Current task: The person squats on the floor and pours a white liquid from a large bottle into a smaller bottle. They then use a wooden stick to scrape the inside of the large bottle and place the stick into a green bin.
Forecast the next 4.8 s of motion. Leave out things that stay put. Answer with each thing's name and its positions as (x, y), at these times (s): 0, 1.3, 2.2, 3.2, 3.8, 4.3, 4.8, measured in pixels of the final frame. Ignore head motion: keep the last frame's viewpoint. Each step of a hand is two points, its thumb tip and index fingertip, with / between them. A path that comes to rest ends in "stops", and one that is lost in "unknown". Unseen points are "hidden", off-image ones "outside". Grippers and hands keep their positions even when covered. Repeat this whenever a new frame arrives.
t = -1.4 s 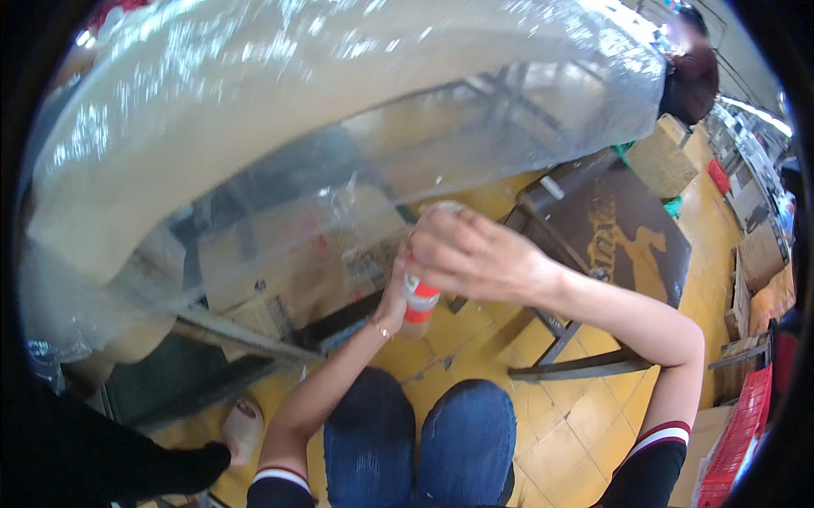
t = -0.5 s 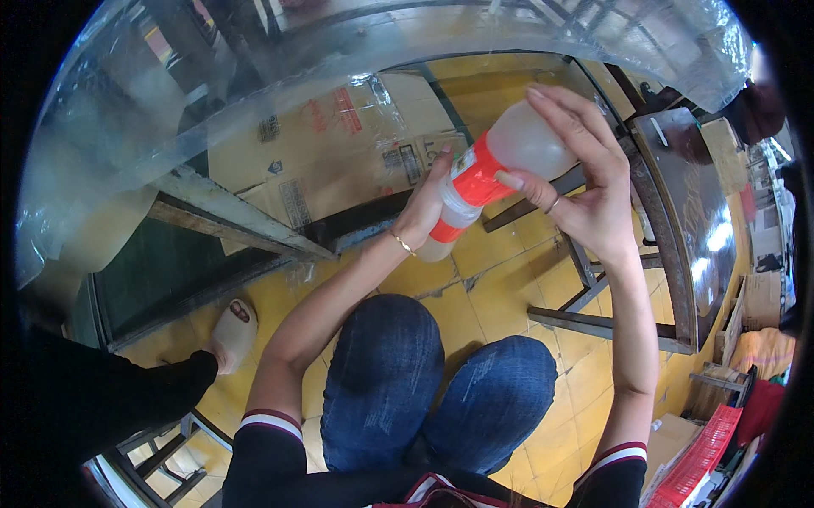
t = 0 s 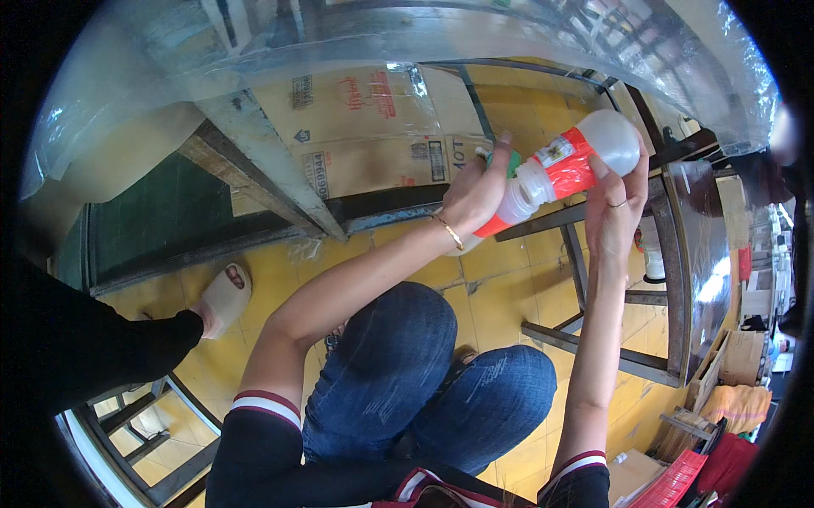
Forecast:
large translucent plastic bottle with red band and hazard label: (579, 157) (568, 157) (542, 136) (571, 146) (578, 147) (586, 145) (620, 138)
small translucent plastic bottle with red band and green cap: (496, 218) (492, 230) (466, 227) (481, 230) (501, 228) (500, 225) (514, 225)
left hand: (499, 136)/(498, 163) (503, 137)/(530, 165) (475, 156)/(484, 154) (491, 138)/(517, 179) (504, 143)/(519, 174) (497, 140)/(511, 179) (520, 149)/(519, 180)
right hand: (596, 160)/(626, 124) (529, 204)/(621, 100) (503, 181)/(583, 76) (578, 153)/(600, 93) (611, 140)/(589, 117) (620, 136)/(604, 114) (642, 137)/(674, 92)

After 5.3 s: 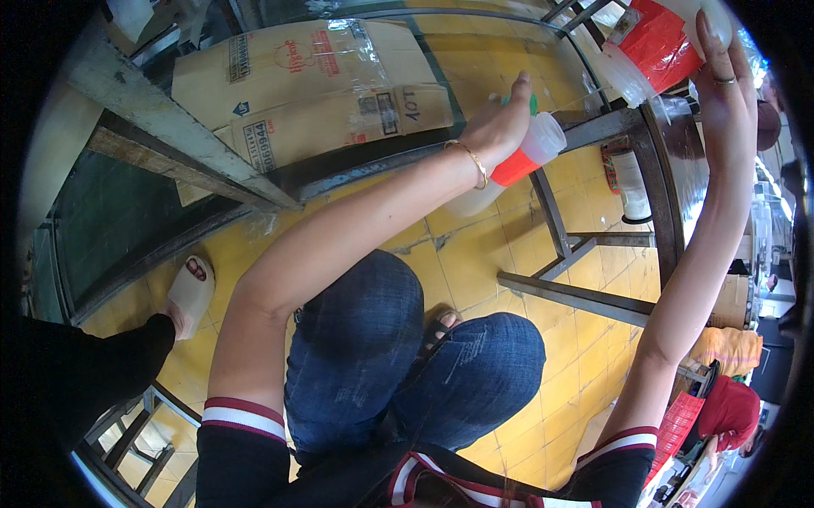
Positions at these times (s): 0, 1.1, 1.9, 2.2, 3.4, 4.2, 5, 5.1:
large translucent plastic bottle with red band and hazard label: (661, 41) (683, 38) (692, 38) (695, 37) (702, 41) (664, 57) (676, 53) (679, 55)
small translucent plastic bottle with red band and green cap: (514, 165) (508, 177) (513, 179) (513, 179) (541, 167) (528, 172) (515, 170) (514, 170)
left hand: (515, 75)/(506, 112) (511, 95)/(506, 131) (513, 94)/(507, 131) (514, 95)/(508, 134) (545, 73)/(542, 111) (545, 70)/(561, 121) (528, 69)/(546, 128) (529, 70)/(546, 130)

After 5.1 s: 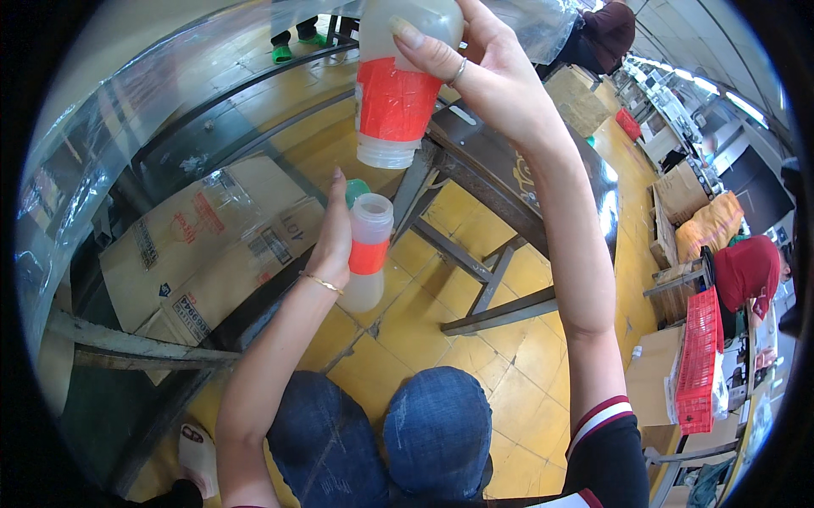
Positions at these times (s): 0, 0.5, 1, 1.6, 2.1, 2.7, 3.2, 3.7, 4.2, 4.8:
large translucent plastic bottle with red band and hazard label: (401, 79) (398, 82) (399, 85) (428, 76) (431, 74) (414, 98) (410, 123) (408, 135) (393, 147) (397, 162)
small translucent plastic bottle with red band and green cap: (368, 255) (366, 255) (370, 254) (389, 245) (391, 244) (391, 245) (391, 249) (392, 251) (388, 255) (380, 265)
left hand: (334, 168)/(379, 205) (332, 169)/(378, 210) (340, 167)/(375, 198) (348, 169)/(383, 193) (348, 168)/(378, 191) (348, 169)/(381, 193) (346, 175)/(389, 199) (350, 177)/(390, 199) stops
right hand: (409, 40)/outside (405, 50)/outside (409, 42)/(411, 3) (439, 41)/(460, 8) (453, 28)/(453, 3) (425, 62)/(442, 18) (421, 85)/(436, 48) (419, 107)/(426, 61) (384, 149)/(423, 63) (366, 231)/(469, 83)

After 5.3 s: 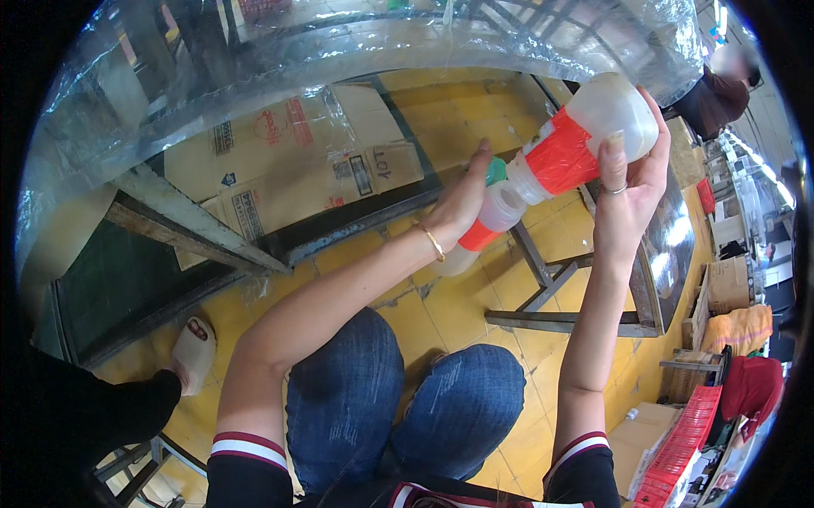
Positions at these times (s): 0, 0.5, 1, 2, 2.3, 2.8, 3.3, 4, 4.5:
large translucent plastic bottle with red band and hazard label: (580, 140) (590, 144) (584, 149) (585, 151) (580, 161) (592, 165) (594, 167) (589, 161) (599, 159)
small translucent plastic bottle with red band and green cap: (480, 232) (487, 235) (488, 237) (490, 238) (493, 241) (498, 246) stops
left hand: (480, 143)/(492, 164) (487, 144)/(497, 174) (488, 144)/(498, 173) (490, 145)/(504, 181) (493, 147)/(510, 187) (503, 149)/(514, 198) (503, 153)/(510, 194) (501, 152)/(507, 201) (499, 152)/(511, 205)
right hand: (604, 132)/(640, 94) (637, 123)/(622, 102) (622, 128)/(643, 99) (628, 139)/(643, 99) (628, 162)/(634, 104) (655, 170)/(629, 106) (657, 174)/(630, 107) (640, 160)/(629, 113) (655, 167)/(647, 113)

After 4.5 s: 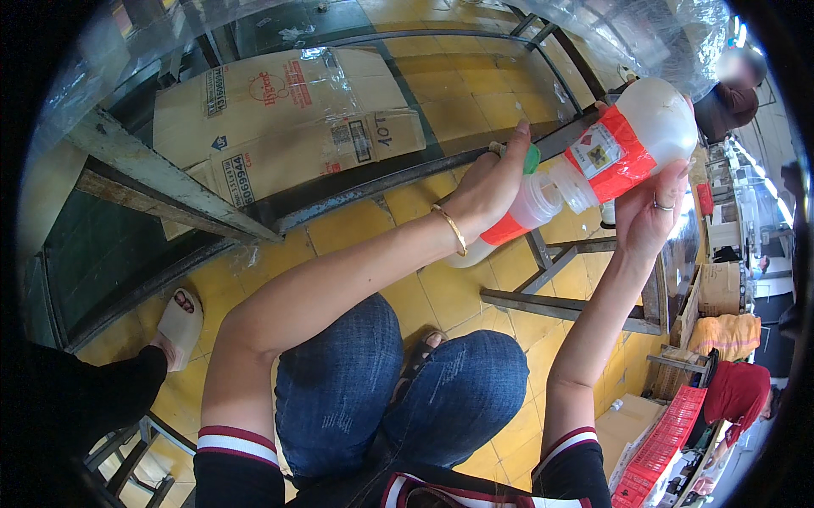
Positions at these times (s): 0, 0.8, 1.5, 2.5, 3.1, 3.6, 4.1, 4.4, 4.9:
large translucent plastic bottle with red band and hazard label: (623, 145) (640, 146) (646, 148) (652, 154) (652, 148) (650, 149) (650, 150) (653, 150) (657, 151)
right hand: (683, 163)/(675, 107) (704, 174)/(696, 112) (710, 178)/(701, 111) (712, 194)/(719, 118) (707, 194)/(727, 118) stops

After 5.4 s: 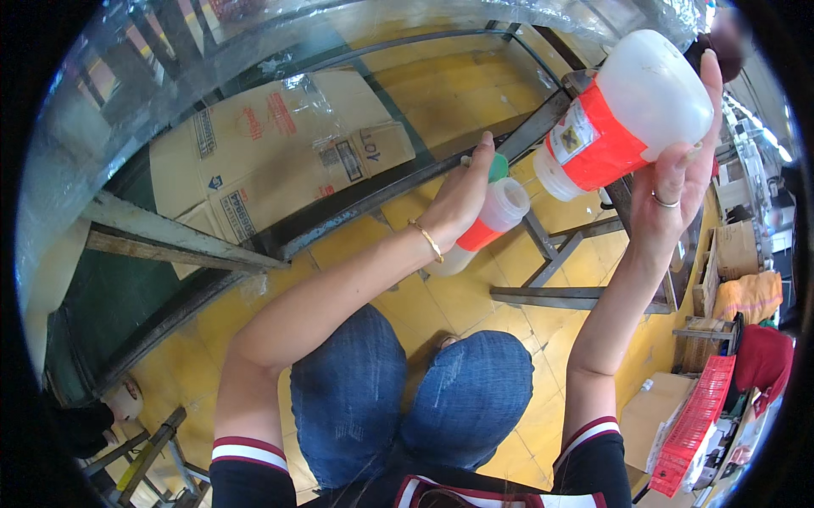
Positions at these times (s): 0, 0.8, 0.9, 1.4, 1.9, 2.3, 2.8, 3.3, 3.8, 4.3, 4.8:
large translucent plastic bottle with red band and hazard label: (621, 119) (614, 113) (617, 113) (616, 117) (621, 120) (615, 122) (585, 128) (582, 132) (575, 138) (575, 144) (583, 144)
left hand: (482, 136)/(497, 177) (472, 142)/(482, 146) (472, 143)/(481, 143) (467, 145)/(484, 155) (470, 145)/(487, 153) (475, 143)/(494, 157) (474, 135)/(499, 167) (468, 145)/(484, 154) (478, 139)/(494, 157) (476, 134)/(498, 179) (478, 138)/(496, 183)
right hand: (682, 157)/(703, 70) (670, 153)/(687, 59) (668, 154)/(690, 58) (653, 152)/(687, 53) (665, 167)/(689, 44) (656, 158)/(684, 57) (627, 153)/(652, 64) (627, 153)/(647, 72) (624, 154)/(645, 83) (626, 153)/(641, 97) (639, 159)/(652, 102)

